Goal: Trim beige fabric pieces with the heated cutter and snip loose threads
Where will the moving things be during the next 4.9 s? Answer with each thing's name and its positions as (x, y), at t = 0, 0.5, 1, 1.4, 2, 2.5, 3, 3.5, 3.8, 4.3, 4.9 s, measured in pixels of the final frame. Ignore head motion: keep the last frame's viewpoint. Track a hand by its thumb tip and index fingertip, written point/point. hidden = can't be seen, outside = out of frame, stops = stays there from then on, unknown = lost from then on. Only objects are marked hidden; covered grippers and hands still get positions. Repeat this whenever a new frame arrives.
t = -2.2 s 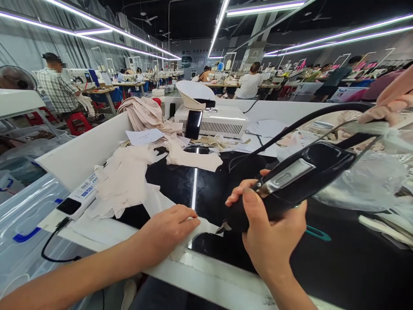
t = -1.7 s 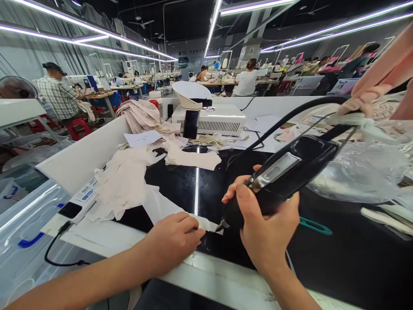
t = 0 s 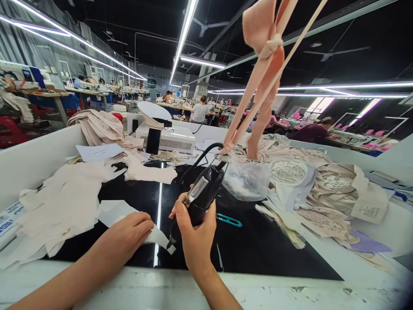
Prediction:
black heated cutter: (200, 195) (208, 197) (208, 200) (207, 201) (206, 202) (207, 189) (204, 184) (200, 180) (197, 181) (197, 188) (200, 183)
left hand: (145, 227)/(149, 235) (140, 230)/(150, 235) (139, 234)/(150, 237) (149, 262)/(155, 239) (151, 288)/(161, 245) (151, 295)/(161, 247) (152, 295)/(162, 248) (152, 296)/(162, 249) (151, 300)/(162, 251) (148, 291)/(159, 251) (144, 305)/(158, 255)
right hand: (176, 199)/(190, 197) (178, 198)/(194, 194) (177, 201)/(193, 198) (174, 204)/(193, 195) (175, 202)/(194, 192) (178, 190)/(195, 181) (176, 187)/(191, 180) (174, 183)/(189, 178) (171, 183)/(187, 179) (168, 188)/(186, 182) (171, 185)/(188, 180)

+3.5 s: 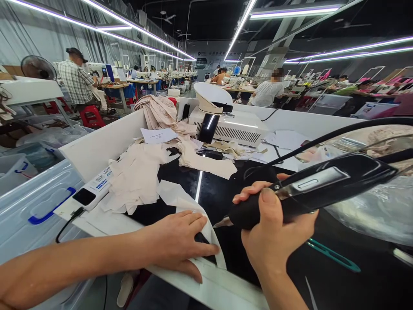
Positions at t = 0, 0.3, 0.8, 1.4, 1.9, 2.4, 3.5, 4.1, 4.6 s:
black heated cutter: (308, 189) (299, 189) (305, 200) (312, 195) (307, 189) (283, 191) (348, 226) (329, 220) (325, 219)
beige fabric piece: (190, 211) (190, 212) (191, 212) (190, 214) (191, 213) (189, 215) (195, 232) (192, 224) (191, 223)
left hand: (206, 289)/(217, 248) (205, 293)/(217, 250) (204, 284)/(214, 249) (199, 294)/(212, 252) (201, 294)/(213, 253) (189, 258)/(207, 243) (177, 223)/(200, 224) (180, 219)/(192, 218) (179, 220)/(181, 223)
right hand: (257, 184)/(279, 182) (251, 183)/(271, 181) (251, 189)/(273, 185) (254, 186)/(277, 184) (252, 183)/(273, 183) (244, 184)/(260, 188) (282, 215)/(296, 202) (269, 208)/(284, 198) (263, 207)/(279, 196)

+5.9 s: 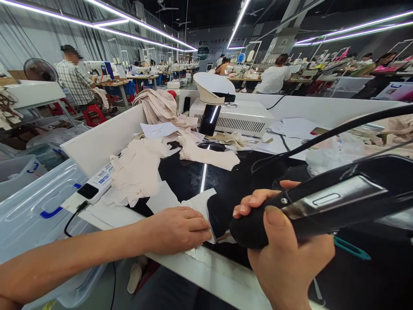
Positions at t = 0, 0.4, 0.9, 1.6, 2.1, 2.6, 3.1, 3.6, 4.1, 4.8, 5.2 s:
black heated cutter: (324, 206) (326, 207) (321, 186) (314, 188) (308, 185) (319, 193) (310, 192) (316, 199) (306, 196) (302, 183) (294, 179)
beige fabric piece: (190, 214) (189, 213) (190, 212) (191, 214) (192, 216) (190, 212) (190, 214) (188, 223) (188, 223) (193, 230) (194, 236)
left hand: (206, 235)/(209, 236) (204, 234)/(208, 236) (205, 237)/(210, 239) (202, 240)/(211, 241) (201, 244)/(213, 244) (200, 238)/(211, 237) (199, 250)/(211, 239) (204, 242)/(206, 236) (198, 234)/(203, 229) (202, 245)/(208, 237) (205, 262)/(213, 241)
right hand: (262, 196)/(281, 186) (259, 195)/(282, 185) (256, 183)/(282, 171) (250, 182)/(277, 172) (248, 181)/(274, 172) (250, 185)/(278, 174) (247, 183)/(272, 175) (249, 190)/(271, 178) (244, 185)/(267, 174) (239, 178)/(265, 167) (237, 176)/(258, 170)

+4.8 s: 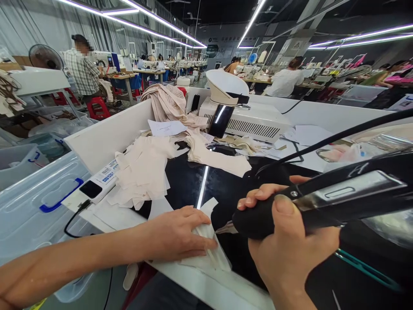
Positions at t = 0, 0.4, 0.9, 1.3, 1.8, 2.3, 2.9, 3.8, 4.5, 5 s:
black heated cutter: (332, 200) (329, 196) (338, 198) (342, 199) (338, 190) (315, 180) (297, 175) hidden hidden hidden
beige fabric piece: (199, 236) (200, 242) (196, 242) (196, 243) (196, 242) (196, 240) (195, 239) (185, 236) (181, 237) (198, 269)
teal thread snips: (365, 270) (365, 270) (365, 270) (365, 270) (365, 270) (365, 270) (365, 270) (365, 270) (372, 285) hidden
left hand: (208, 253)/(214, 245) (211, 271)/(220, 250) (205, 222)/(209, 226) (197, 231)/(204, 228) (196, 235)/(202, 229) (196, 235)/(204, 228) (194, 230)/(204, 226) (210, 224)/(201, 230) (198, 224)/(187, 219) (248, 261)/(208, 246)
right hand: (263, 190)/(293, 179) (260, 187)/(282, 181) (261, 189)/(279, 181) (255, 190)/(280, 182) (256, 182)/(270, 183) (247, 177)/(262, 177) (238, 170)/(254, 173) (301, 246)/(305, 223) (325, 251)/(323, 258) (329, 288)/(310, 279)

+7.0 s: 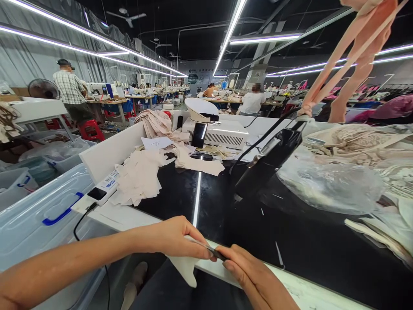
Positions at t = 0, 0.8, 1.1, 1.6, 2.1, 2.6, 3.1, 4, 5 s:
beige fabric piece: (186, 261) (185, 263) (185, 264) (184, 265) (184, 266) (186, 267) (182, 272) (174, 264) (175, 246)
teal thread snips: (216, 253) (213, 253) (213, 254) (212, 255) (211, 255) (212, 254) (207, 256) (270, 246) (294, 239)
left hand: (212, 256)/(215, 259) (212, 260)/(212, 263) (213, 261)/(210, 267) (213, 265)/(201, 271) (216, 270)/(194, 269) (214, 267)/(196, 268) (214, 267)/(191, 269) (199, 249)/(187, 265) (183, 218)/(172, 230)
right hand: (226, 260)/(212, 248) (219, 259)/(208, 247) (219, 257)/(206, 249) (216, 260)/(206, 249) (217, 258)/(205, 252) (216, 260)/(204, 248) (210, 256)/(205, 269) (265, 244)/(258, 241) (182, 271)/(193, 264)

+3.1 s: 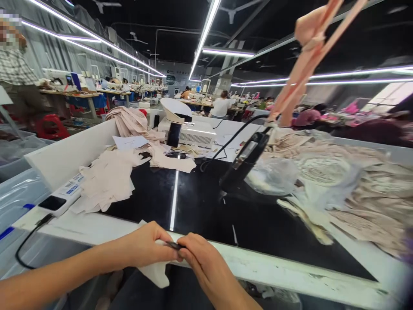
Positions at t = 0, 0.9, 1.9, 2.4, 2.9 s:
beige fabric piece: (155, 267) (148, 261) (148, 244) (148, 227) (165, 156)
teal thread snips: (176, 246) (229, 228) (244, 219) (244, 219) hidden
left hand: (184, 256)/(164, 262) (171, 241)/(161, 260) (156, 215)/(146, 228) (139, 200)/(133, 213) (156, 144)/(154, 151)
right hand: (180, 246)/(177, 259) (226, 227)/(222, 225) (153, 266)/(166, 257) (164, 225)/(169, 226) (184, 159)/(184, 162)

